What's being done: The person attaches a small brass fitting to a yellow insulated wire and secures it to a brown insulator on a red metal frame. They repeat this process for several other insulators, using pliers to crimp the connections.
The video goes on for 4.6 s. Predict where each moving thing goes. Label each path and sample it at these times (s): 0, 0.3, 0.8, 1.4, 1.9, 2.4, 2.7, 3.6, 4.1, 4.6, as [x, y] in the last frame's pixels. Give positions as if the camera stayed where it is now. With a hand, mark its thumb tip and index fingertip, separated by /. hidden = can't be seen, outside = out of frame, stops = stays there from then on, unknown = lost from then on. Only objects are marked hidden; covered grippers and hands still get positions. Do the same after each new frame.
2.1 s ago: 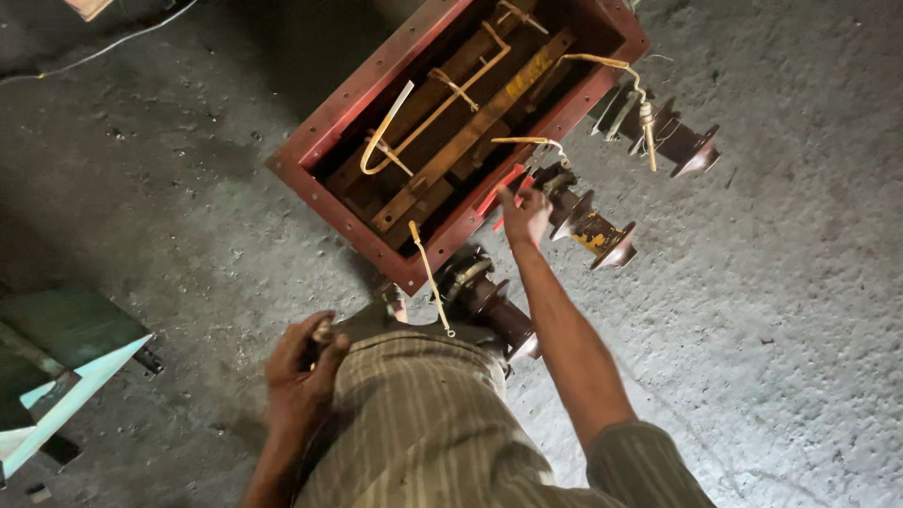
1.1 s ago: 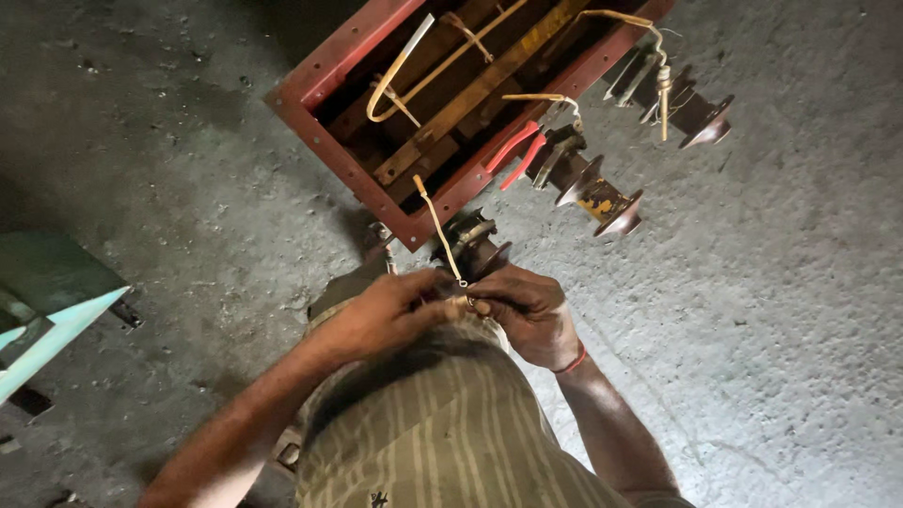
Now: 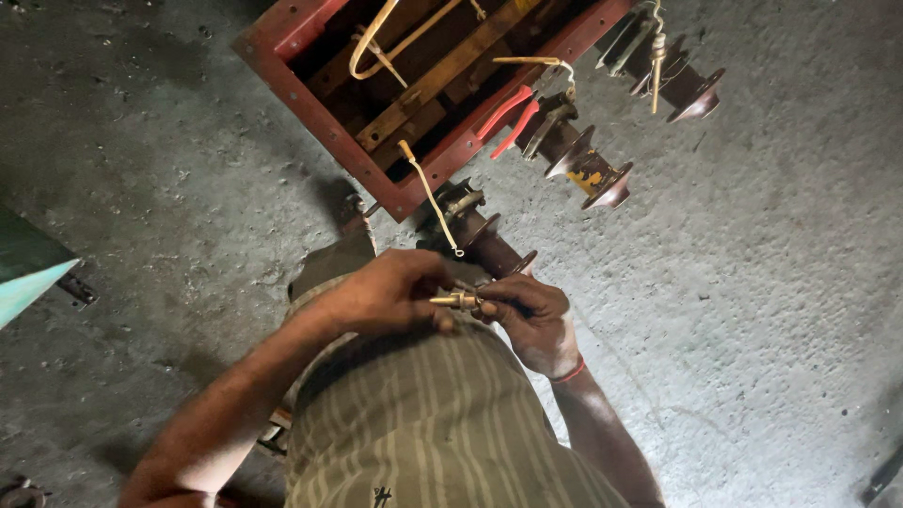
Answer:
brass rod fitting: [454, 301] [455, 301] [456, 311] [450, 318] [486, 371] [450, 347] [413, 329] [418, 245] [431, 253] [432, 242]
small metal bolt: [478, 302] [478, 303] [478, 314] [491, 340] [496, 377] [469, 380] [480, 365] [422, 284] [436, 296] [435, 273]
left hand: [444, 309]/[449, 287] [443, 313]/[449, 286] [445, 316]/[448, 299] [448, 351]/[445, 323] [482, 379]/[502, 367] [457, 371]/[453, 360] [419, 347]/[412, 340] [413, 251]/[426, 252] [428, 262]/[431, 261] [429, 255]/[436, 252]
right hand: [485, 307]/[481, 296] [485, 311]/[481, 299] [485, 318]/[480, 307] [501, 341]/[498, 329] [502, 378]/[500, 367] [483, 386]/[480, 372] [492, 370]/[489, 354] [431, 296]/[430, 287] [443, 306]/[445, 296] [437, 287]/[444, 278]

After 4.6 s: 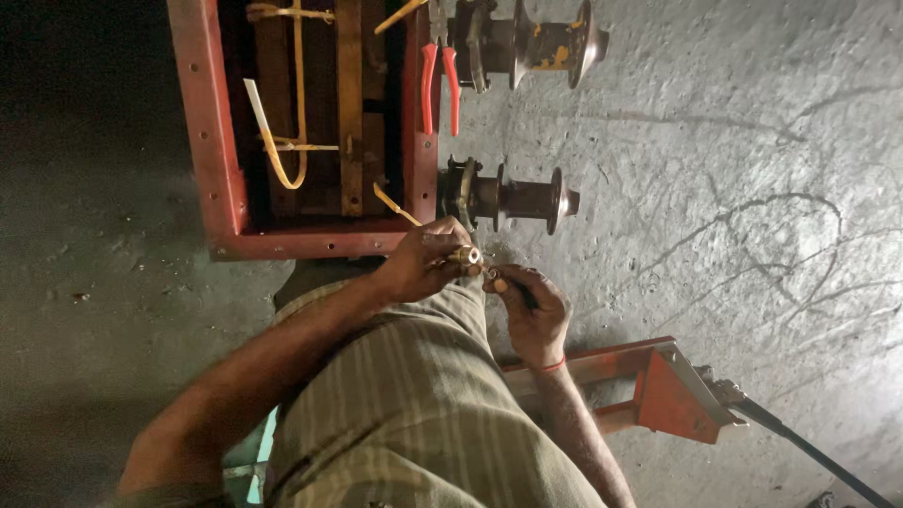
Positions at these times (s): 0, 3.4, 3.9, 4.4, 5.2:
brass rod fitting: [467, 257] [395, 208] [409, 242] [403, 246] [411, 251]
small metal bolt: [490, 274] hidden [425, 240] [418, 243] [421, 250]
left hand: [473, 270]/[476, 260] [390, 237]/[389, 228] [381, 255]/[415, 234] [395, 260]/[407, 248] [430, 270]/[411, 245]
right hand: [500, 283]/[499, 271] [418, 241]/[416, 217] [437, 234]/[429, 231] [429, 242]/[421, 237] [431, 244]/[429, 240]

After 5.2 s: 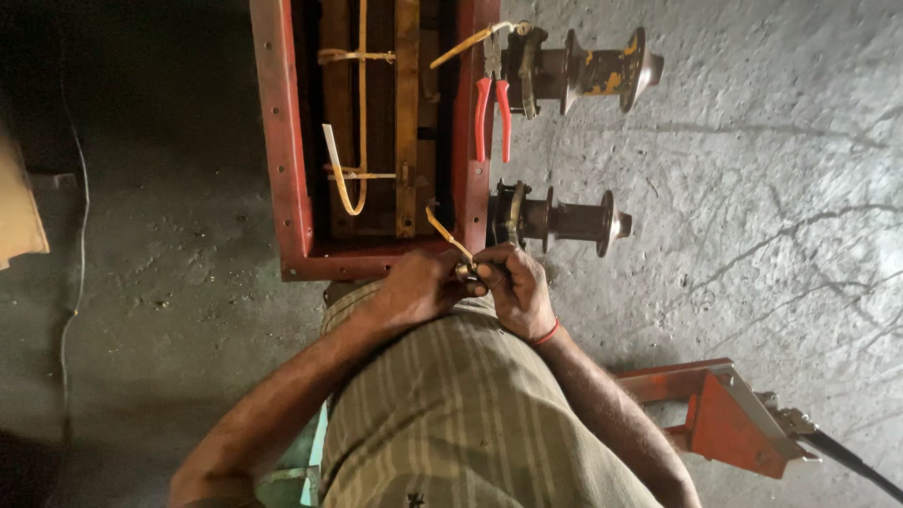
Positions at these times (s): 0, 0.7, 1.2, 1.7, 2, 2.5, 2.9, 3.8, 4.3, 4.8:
red-handled pliers: [492, 102] [492, 102] [492, 102] [492, 102] [492, 102] [492, 102] [492, 102] [554, 257] [509, 322] [509, 321]
brass rod fitting: [463, 272] [464, 269] [467, 266] [465, 269] [456, 268] [461, 268] [454, 262] [460, 287] [459, 308] [452, 305]
yellow insulated wire with looped end: [449, 236] [447, 234] [447, 233] [446, 232] [444, 230] [445, 231] [443, 227] [469, 234] [482, 240] [480, 240]
left hand: [481, 292]/[462, 266] [458, 289]/[467, 270] [467, 281]/[469, 265] [462, 288]/[474, 265] [472, 283]/[466, 257] [464, 272]/[472, 263] [461, 277]/[466, 262] [478, 310]/[481, 291] [480, 333]/[492, 307] [476, 331]/[480, 309]
right hand: [483, 267]/[480, 263] [479, 259]/[478, 254] [478, 258]/[476, 253] [476, 261]/[475, 255] [469, 263]/[469, 255] [469, 262]/[470, 252] [479, 246]/[473, 231] [541, 288]/[541, 254] [513, 349]/[517, 335] [510, 347]/[515, 333]

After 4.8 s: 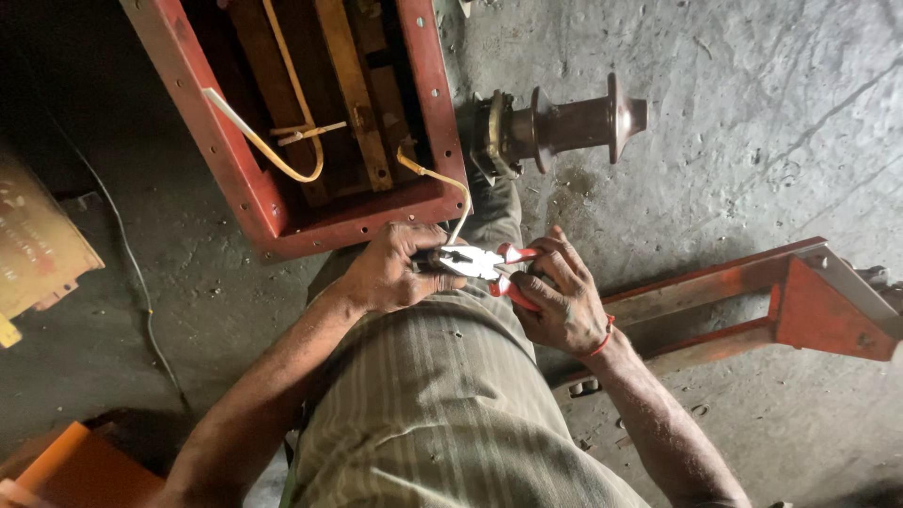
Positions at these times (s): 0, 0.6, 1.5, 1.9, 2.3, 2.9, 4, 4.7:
red-handled pliers: [497, 268] [521, 257] [495, 257] [494, 265] [492, 264] [472, 259] [487, 252] [507, 226]
brass rod fitting: [432, 261] [479, 236] [458, 235] [461, 241] [451, 248] [436, 255] [451, 226] [412, 202]
yellow insulated wire with looped end: [449, 181] [456, 176] [459, 150] [451, 157] [445, 174] [450, 175] [474, 155] [447, 153]
left hand: [463, 286]/[465, 259] [495, 273]/[480, 275] [467, 242]/[455, 241] [477, 269]/[463, 274] [463, 271]/[463, 269] [449, 268]/[438, 270] [458, 235]/[459, 232] [435, 197]/[421, 200]
right hand: [512, 293]/[511, 279] [552, 280]/[538, 224] [517, 271]/[510, 218] [513, 287]/[502, 230] [516, 270]/[498, 219] [483, 255]/[483, 225] [499, 252]/[502, 221] [534, 240]/[507, 201]

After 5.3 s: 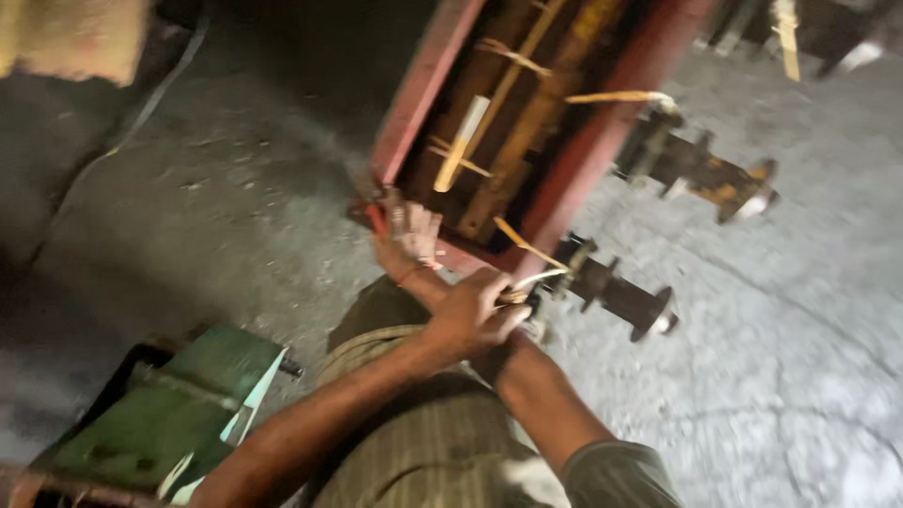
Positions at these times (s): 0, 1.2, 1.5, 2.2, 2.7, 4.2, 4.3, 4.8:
brass rod fitting: [508, 298] [572, 370] [556, 376] [531, 362] [541, 335] [560, 342] [550, 363] [552, 361]
yellow insulated wire with looped end: [542, 257] [525, 259] [521, 255] [515, 255] [511, 251] stops
left hand: [526, 308]/[513, 288] [561, 355]/[571, 327] [551, 347]/[558, 320] [535, 370]/[560, 340] [527, 328]/[535, 327] [539, 344]/[565, 315] [540, 342]/[561, 315] [535, 339]/[551, 311]
right hand: [362, 233]/[388, 172] [592, 365]/[565, 342] [582, 359]/[539, 357] [538, 368]/[514, 360] [541, 342]/[547, 320] [562, 344]/[561, 321] [562, 346]/[539, 336] [560, 333]/[544, 331]

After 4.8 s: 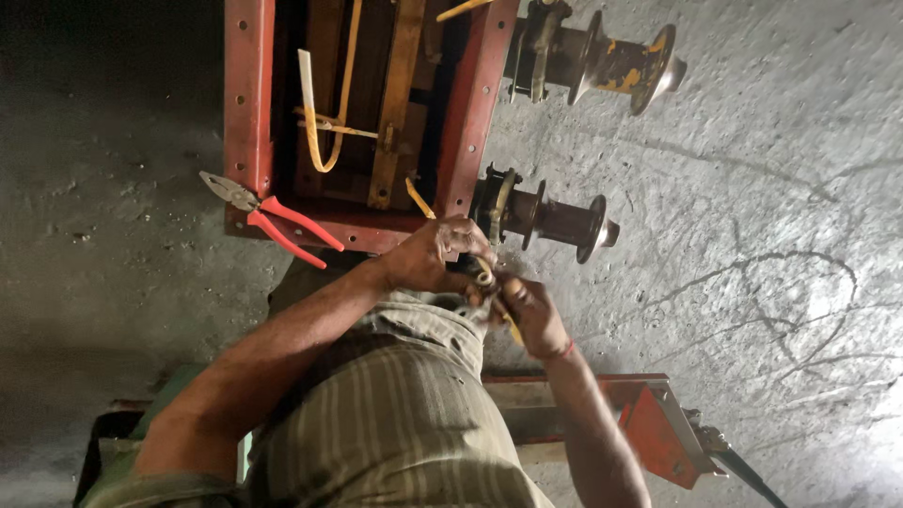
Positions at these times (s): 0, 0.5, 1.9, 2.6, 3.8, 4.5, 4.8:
brass rod fitting: [504, 310] [495, 297] [466, 267] [468, 257] [481, 249] [541, 254] [512, 251]
yellow insulated wire with looped end: [427, 210] [425, 209] [413, 205] [414, 198] [445, 215] [462, 213] [439, 223]
left hand: [479, 295]/[489, 261] [472, 294]/[486, 259] [456, 270]/[464, 249] [452, 262]/[460, 238] [438, 220]/[451, 184] [431, 201]/[432, 192] [409, 213]/[420, 189]
right hand: [504, 280]/[489, 282] [502, 275]/[483, 262] [464, 276]/[461, 274] [459, 261]/[467, 251] [474, 256]/[478, 225] [514, 240]/[499, 233] [468, 243]/[480, 254]

